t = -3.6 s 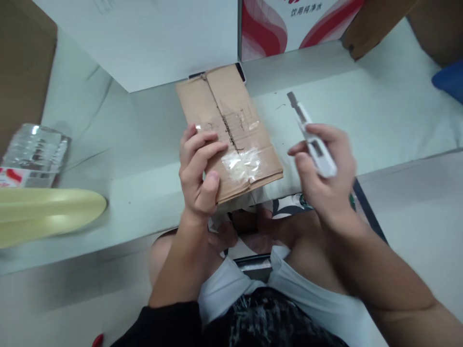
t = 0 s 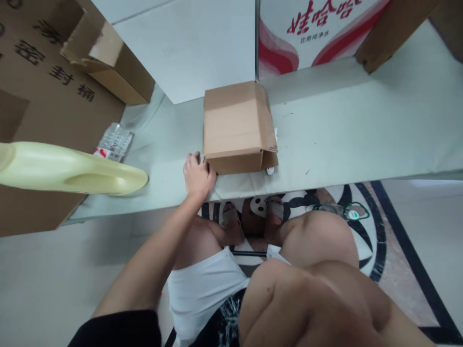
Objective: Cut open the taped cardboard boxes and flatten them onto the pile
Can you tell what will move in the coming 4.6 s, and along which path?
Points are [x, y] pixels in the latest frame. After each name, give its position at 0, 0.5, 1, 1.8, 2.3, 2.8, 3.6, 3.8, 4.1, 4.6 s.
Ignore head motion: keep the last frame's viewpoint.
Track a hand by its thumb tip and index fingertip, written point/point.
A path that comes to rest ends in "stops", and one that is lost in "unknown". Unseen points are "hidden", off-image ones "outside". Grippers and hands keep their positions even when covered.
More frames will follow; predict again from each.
taped brown cardboard box: [237, 127] [237, 127] [237, 127] [242, 136] [236, 126] [252, 134] [250, 315] [246, 311] [234, 254] outside

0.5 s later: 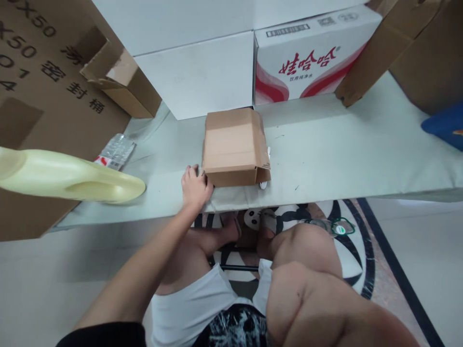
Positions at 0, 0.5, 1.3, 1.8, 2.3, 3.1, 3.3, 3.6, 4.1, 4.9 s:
taped brown cardboard box: [234, 147] [234, 147] [239, 152] [234, 143] [250, 152] [241, 325] [237, 321] [225, 269] outside [375, 98]
left hand: [209, 178]/[206, 170] [209, 178]/[206, 167] [211, 179]/[207, 168] [208, 179]/[206, 173] [215, 178]/[215, 175] unknown

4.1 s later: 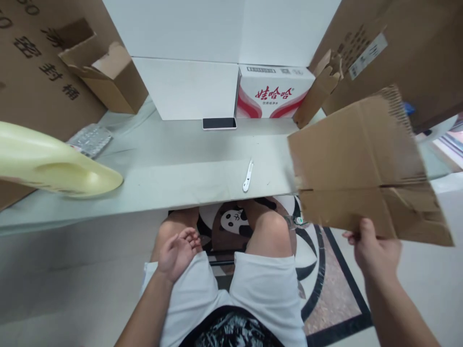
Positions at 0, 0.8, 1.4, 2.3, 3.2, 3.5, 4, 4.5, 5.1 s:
taped brown cardboard box: [365, 169] [318, 123] stops
brown cardboard box with notched flaps: [110, 77] [110, 77] [129, 99] [160, 136] [209, 155] [229, 159] [202, 180] [204, 191] [216, 187]
right hand: [360, 210]/[357, 223] [285, 164]/[284, 159] [282, 167]/[282, 164] [280, 163]/[284, 161] [220, 194]/[221, 180] [240, 172]/[256, 151] [244, 189]/[240, 177] [221, 222]/[219, 193] [229, 220]/[232, 195]

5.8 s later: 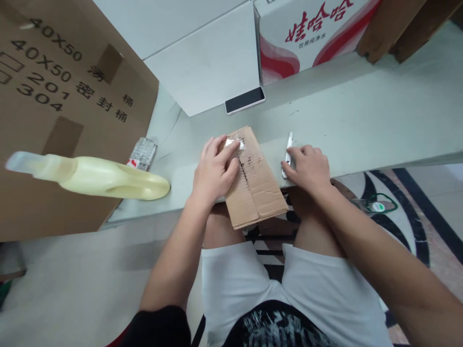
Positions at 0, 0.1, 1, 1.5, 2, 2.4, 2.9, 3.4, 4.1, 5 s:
white utility knife: [288, 154] [292, 155] [276, 176] [252, 173] [264, 161] [264, 160] [251, 175] [252, 183] [269, 201] [277, 166]
brown cardboard box with notched flaps: [252, 178] [252, 177] [257, 181] [254, 184] [259, 179] [258, 179] [251, 185] [250, 186] [253, 189] [263, 182]
left hand: [233, 158]/[238, 143] [236, 159]/[239, 143] [243, 140]/[244, 143] [243, 140]/[244, 147] [252, 134]/[255, 144] [252, 133]/[252, 146] [242, 140]/[245, 148] [242, 140]/[244, 150] [244, 126]/[241, 134] [267, 178]/[240, 135]
right hand: [286, 161]/[288, 152] [288, 162]/[290, 153] [247, 168]/[247, 164] [240, 169]/[236, 159] [245, 162]/[249, 147] [247, 161]/[248, 146] [235, 172]/[233, 163] [239, 177]/[236, 171] [251, 187]/[248, 179] [256, 160]/[255, 151]

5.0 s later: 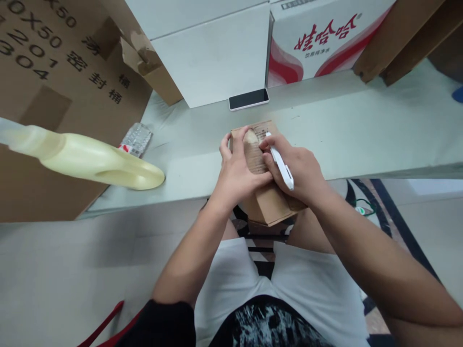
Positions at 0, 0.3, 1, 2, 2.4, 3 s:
white utility knife: [281, 164] [277, 161] [262, 167] [298, 151] stops
brown cardboard box with notched flaps: [266, 178] [263, 173] [252, 172] [248, 156] [238, 162] [245, 162]
left hand: [271, 174]/[248, 130] [270, 170]/[246, 125] [237, 157]/[235, 127] [209, 164]/[207, 159] unknown
right hand: [262, 156]/[261, 147] [263, 150]/[263, 145] [257, 163]/[250, 153] [282, 192]/[277, 173] [263, 200]/[270, 168] [266, 195]/[289, 168]

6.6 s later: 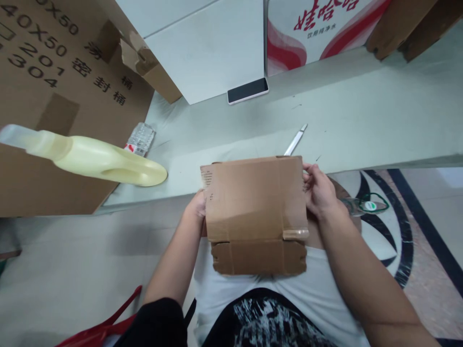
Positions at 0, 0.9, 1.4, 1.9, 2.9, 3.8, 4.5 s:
brown cardboard box with notched flaps: [255, 212] [275, 186] outside outside stops
narrow open cardboard box: [153, 71] [153, 71] [153, 71] [153, 71] [153, 71] [146, 92] [219, 154]
left hand: [223, 185]/[223, 189] [228, 191]/[222, 169] [229, 166]/[232, 159] [235, 173]/[237, 163] [221, 143]/[222, 151] [180, 133]/[180, 134] [153, 119]/[173, 118]
right hand: [309, 163]/[293, 170] [352, 259]/[324, 239] outside [362, 117]/[367, 110] [308, 126]/[306, 117] [150, 107]/[157, 104] [249, 179]/[253, 170]

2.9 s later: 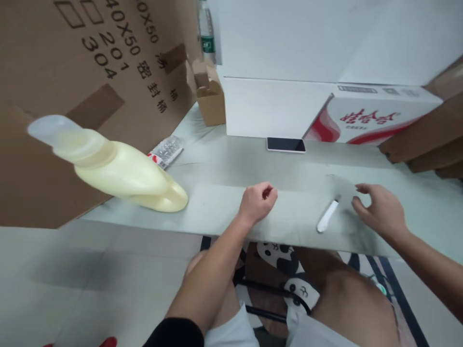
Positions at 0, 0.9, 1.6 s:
narrow open cardboard box: [208, 94] [198, 112] [294, 213]
left hand: [274, 191]/[273, 199] [227, 164]/[227, 165] [242, 158]/[252, 160]
right hand: [351, 197]/[348, 189] [201, 128]/[208, 128] [351, 264]/[347, 251]

